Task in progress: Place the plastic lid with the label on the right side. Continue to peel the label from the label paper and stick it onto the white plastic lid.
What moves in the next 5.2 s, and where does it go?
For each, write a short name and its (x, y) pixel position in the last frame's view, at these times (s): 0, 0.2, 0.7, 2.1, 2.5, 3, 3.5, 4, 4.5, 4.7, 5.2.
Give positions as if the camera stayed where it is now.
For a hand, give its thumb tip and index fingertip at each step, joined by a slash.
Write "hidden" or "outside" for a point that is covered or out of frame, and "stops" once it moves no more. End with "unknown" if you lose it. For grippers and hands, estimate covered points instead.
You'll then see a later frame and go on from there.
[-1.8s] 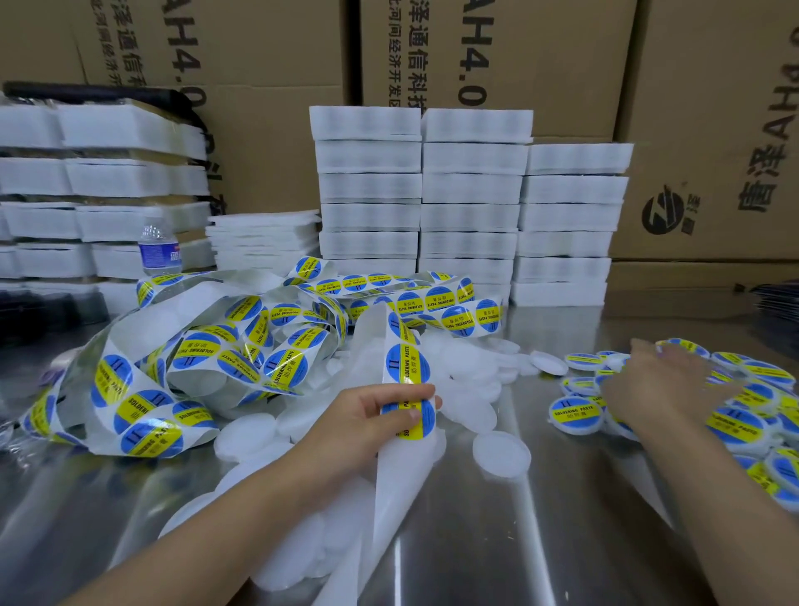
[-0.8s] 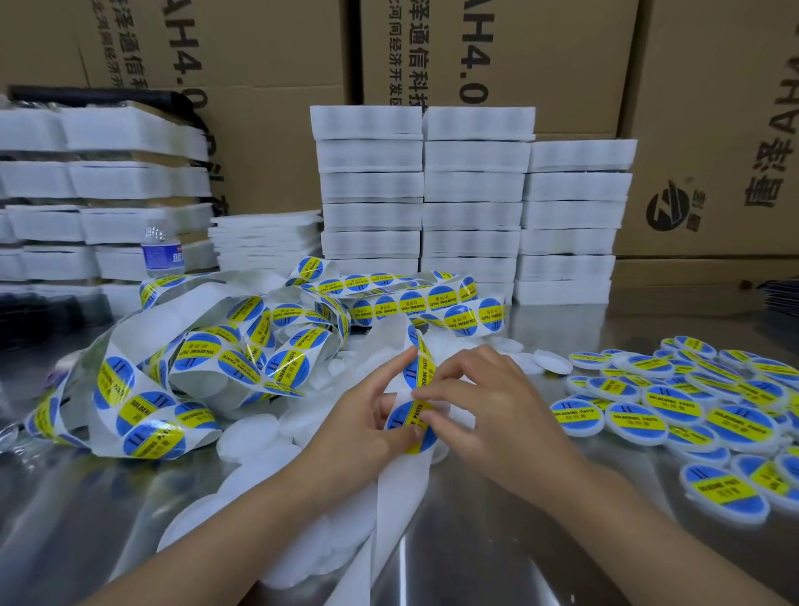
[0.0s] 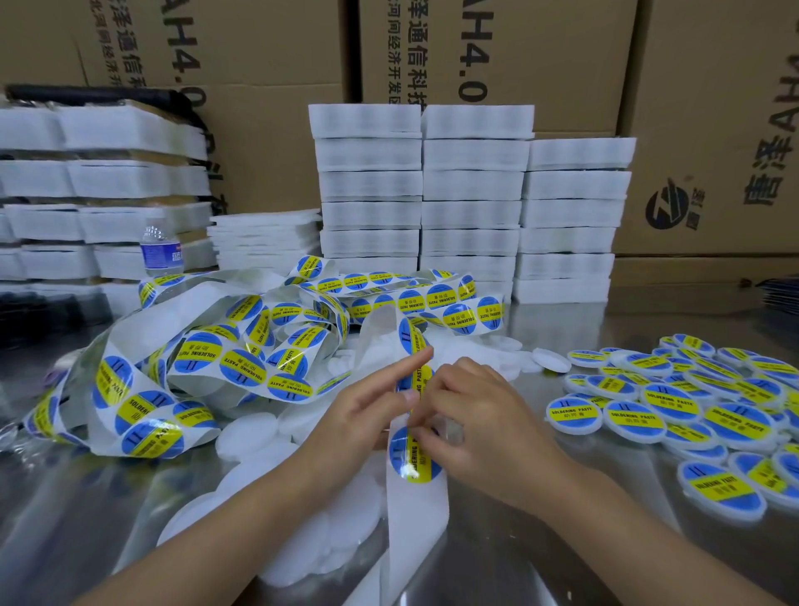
long paper strip of round labels: (412, 419) (405, 424) (362, 407) (399, 405) stops
white plastic lid: hidden hidden hidden (455, 401) (437, 386) stops
round blue and yellow label: (415, 455) (407, 468) hidden hidden hidden (446, 374) (434, 385) (434, 385) (434, 390) stops
left hand: (416, 397)/(439, 347) (419, 379)/(446, 363) (364, 360)/(326, 325) (437, 420)/(446, 396) (430, 402)/(417, 428) (426, 398)/(425, 417) (424, 397)/(426, 419) (425, 397)/(423, 422) (423, 397)/(424, 417) (424, 402)/(424, 423) (435, 404)/(421, 430)
right hand: (418, 431)/(418, 429) (411, 436)/(407, 440) (412, 421)/(412, 426) (444, 372)/(446, 345) (482, 310)/(473, 335) (497, 312)/(469, 368) (486, 321)/(455, 372) (484, 324)/(451, 374) (480, 328)/(452, 378) (473, 325)/(454, 384) (479, 327)/(462, 367)

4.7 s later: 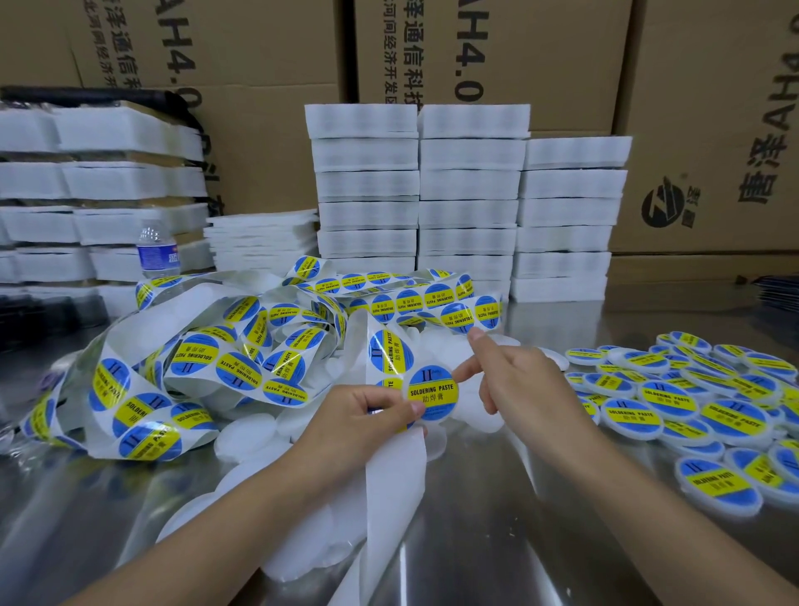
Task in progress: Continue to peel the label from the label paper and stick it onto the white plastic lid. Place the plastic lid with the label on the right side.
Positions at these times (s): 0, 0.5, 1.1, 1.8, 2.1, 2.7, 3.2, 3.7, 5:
white plastic lid: (431, 394) (435, 390) (442, 398) (446, 410) (445, 409) (440, 401) (480, 352) hidden (651, 406)
round blue and yellow label: (432, 394) (435, 390) (442, 397) (446, 409) (445, 408) (440, 400) (480, 351) hidden (652, 403)
left hand: (422, 401)/(422, 422) (433, 403)/(419, 429) (442, 437)/(439, 446) (444, 434)/(435, 455) (451, 435)/(432, 458) (440, 415)/(432, 442) (409, 375)/(433, 388) (409, 375)/(433, 389) (404, 422)/(408, 330)
right hand: (471, 324)/(452, 383) (476, 325)/(460, 366) (409, 407)/(457, 413) (427, 375)/(464, 412) (434, 365)/(459, 404) (450, 362)/(446, 384) (451, 372)/(468, 323) (587, 371)/(609, 369) (428, 400)/(413, 370)

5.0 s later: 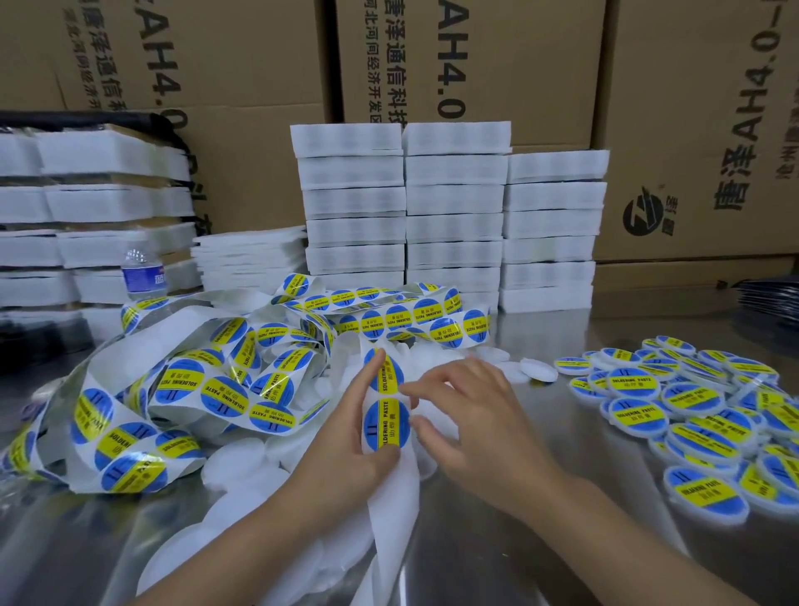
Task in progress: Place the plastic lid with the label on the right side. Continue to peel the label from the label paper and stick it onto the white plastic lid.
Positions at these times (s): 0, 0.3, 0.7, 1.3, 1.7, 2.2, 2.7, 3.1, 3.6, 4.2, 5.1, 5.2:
long paper strip of round labels: (387, 412) (394, 420) (398, 420) (380, 431) (384, 437) (352, 421) (366, 419) (376, 426) (379, 434) (384, 447) stops
white plastic lid: (471, 431) (471, 431) (471, 431) (471, 431) (471, 431) (471, 431) (471, 431) (471, 425) (421, 412) (409, 400) stops
round blue and yellow label: (387, 425) (395, 441) (400, 453) (382, 464) (385, 470) (384, 435) hidden hidden hidden (425, 385) (415, 398) (416, 401)
left hand: (394, 443)/(395, 350) (401, 457)/(422, 362) (420, 435)/(426, 363) (375, 415)/(385, 377) (379, 416)/(387, 368) (338, 381)/(354, 348) (357, 391)/(382, 372) (369, 403)/(404, 387) (412, 425)/(422, 431) (409, 406)/(413, 424) (406, 411)/(407, 432) (407, 412)/(410, 434)
right hand: (417, 419)/(402, 389) (411, 430)/(398, 418) (402, 421)/(404, 427) (393, 442)/(388, 437) (399, 444)/(399, 448) (399, 422)/(404, 434) (457, 407)/(477, 366) (449, 439)/(465, 350) (415, 390)/(423, 350) (478, 321)/(450, 384) (473, 333)/(434, 388) (478, 332)/(438, 388)

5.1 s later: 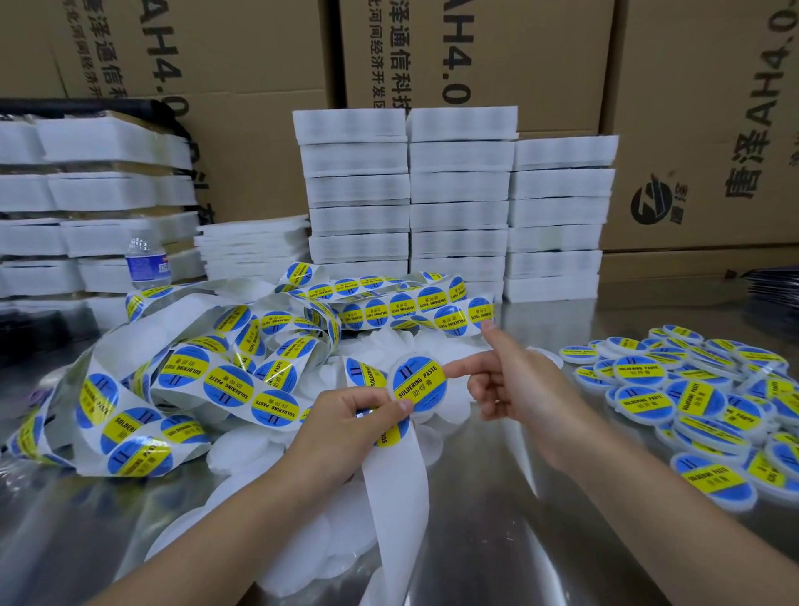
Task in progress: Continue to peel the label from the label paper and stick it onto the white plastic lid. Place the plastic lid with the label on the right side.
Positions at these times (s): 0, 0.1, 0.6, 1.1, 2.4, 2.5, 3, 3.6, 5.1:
long paper strip of round labels: (390, 431) (390, 431) (393, 431) (396, 445) (402, 464) (403, 464) (394, 454) (393, 418) (391, 431)
white plastic lid: (417, 385) (419, 388) (421, 383) (432, 389) (440, 410) (441, 410) (437, 406) hidden (620, 418)
round blue and yellow label: (419, 384) (421, 386) (419, 382) (430, 388) (440, 409) (440, 409) (435, 406) hidden (620, 416)
round blue and yellow label: hidden hidden hidden hidden hidden hidden (396, 455) (392, 412) (395, 451)
left hand: (411, 397)/(412, 417) (412, 398)/(414, 419) (415, 392)/(423, 409) (433, 416)/(442, 423) (448, 434)/(439, 464) (450, 433)/(443, 462) (434, 421)/(430, 450) (405, 428)/(405, 343) (393, 422)/(423, 359)
right hand: (479, 319)/(439, 374) (484, 318)/(443, 374) (508, 300)/(467, 332) (415, 379)/(415, 371) (428, 366)/(463, 405) (430, 364)/(467, 405) (404, 452)/(398, 364) (585, 395)/(594, 386) (401, 432)/(399, 433)

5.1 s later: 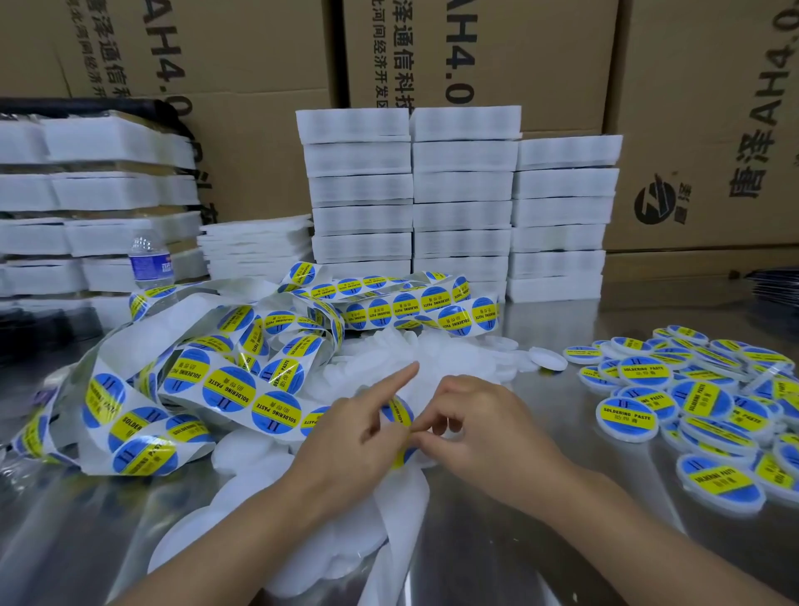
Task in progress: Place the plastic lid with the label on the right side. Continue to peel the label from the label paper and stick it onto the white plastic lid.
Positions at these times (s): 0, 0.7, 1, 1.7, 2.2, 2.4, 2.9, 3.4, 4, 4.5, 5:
long paper strip of round labels: (397, 431) (366, 414) (368, 414) (378, 411) (389, 412) (389, 414) (397, 419) stops
white plastic lid: hidden hidden hidden (446, 401) (437, 402) (436, 400) (417, 382) (424, 384) stops
round blue and yellow label: (401, 451) (437, 460) (438, 429) (441, 371) (443, 338) (441, 336) (455, 359) (426, 380) stops
left hand: (399, 422)/(429, 359) (354, 371)/(378, 357) (356, 373)/(381, 363) (374, 373)/(396, 373) (414, 402)/(423, 372) (417, 401)/(430, 397) (405, 377)/(413, 393) (408, 381)/(419, 391) (405, 380)/(416, 390) (402, 379)/(419, 385) (405, 376)/(423, 381)
right hand: (407, 432)/(405, 433) (448, 343)/(454, 436) (436, 402)/(425, 385) (447, 409)/(427, 340) (444, 389)/(438, 337) (444, 387)/(437, 337) (495, 306)/(482, 359) (476, 330)/(451, 381) (476, 331)/(447, 383) (486, 325)/(447, 373) (466, 329)/(441, 365)

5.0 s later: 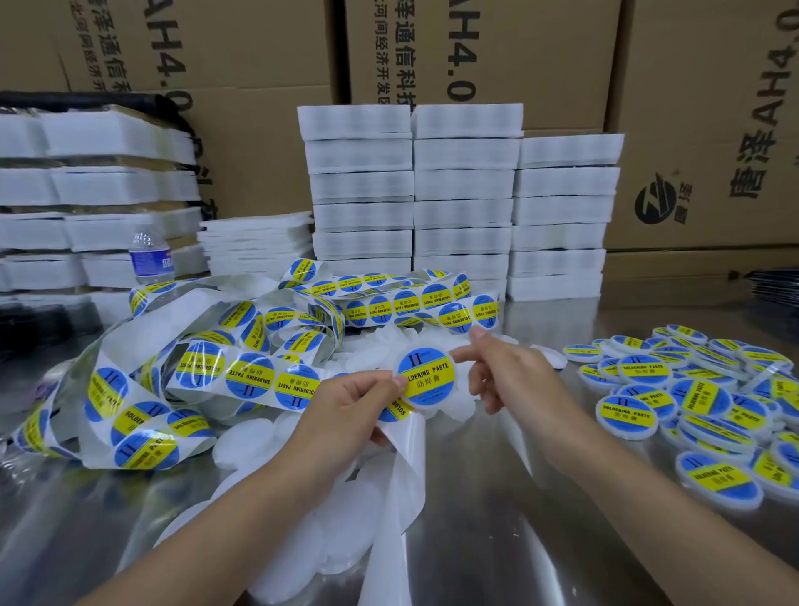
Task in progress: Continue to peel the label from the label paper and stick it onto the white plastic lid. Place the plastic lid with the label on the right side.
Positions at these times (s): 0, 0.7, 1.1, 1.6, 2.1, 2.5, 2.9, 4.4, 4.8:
long paper strip of round labels: (397, 417) (379, 389) (380, 389) (380, 386) (398, 413) (400, 413) (400, 413) (396, 422) (397, 425)
white plastic lid: (426, 377) (446, 398) (446, 405) (457, 395) (578, 380) (587, 387) (598, 395) stops
round blue and yellow label: (426, 376) (446, 397) (446, 403) (457, 395) (577, 380) (587, 387) (598, 394) stops
left hand: (406, 372)/(425, 377) (447, 423)/(445, 441) (448, 426)/(450, 443) (442, 414)/(453, 432) (421, 407)/(438, 372) (424, 409)/(431, 362) (426, 415)/(419, 355) (420, 421)/(427, 340) (424, 430)/(431, 339)
right hand: (468, 326)/(442, 362) (419, 389)/(434, 394) (433, 366)/(454, 406) (454, 347)/(481, 391) (592, 370)/(588, 379) (625, 376)/(642, 367) (600, 355)/(601, 339) (420, 414)/(412, 413) (421, 422)/(418, 424)

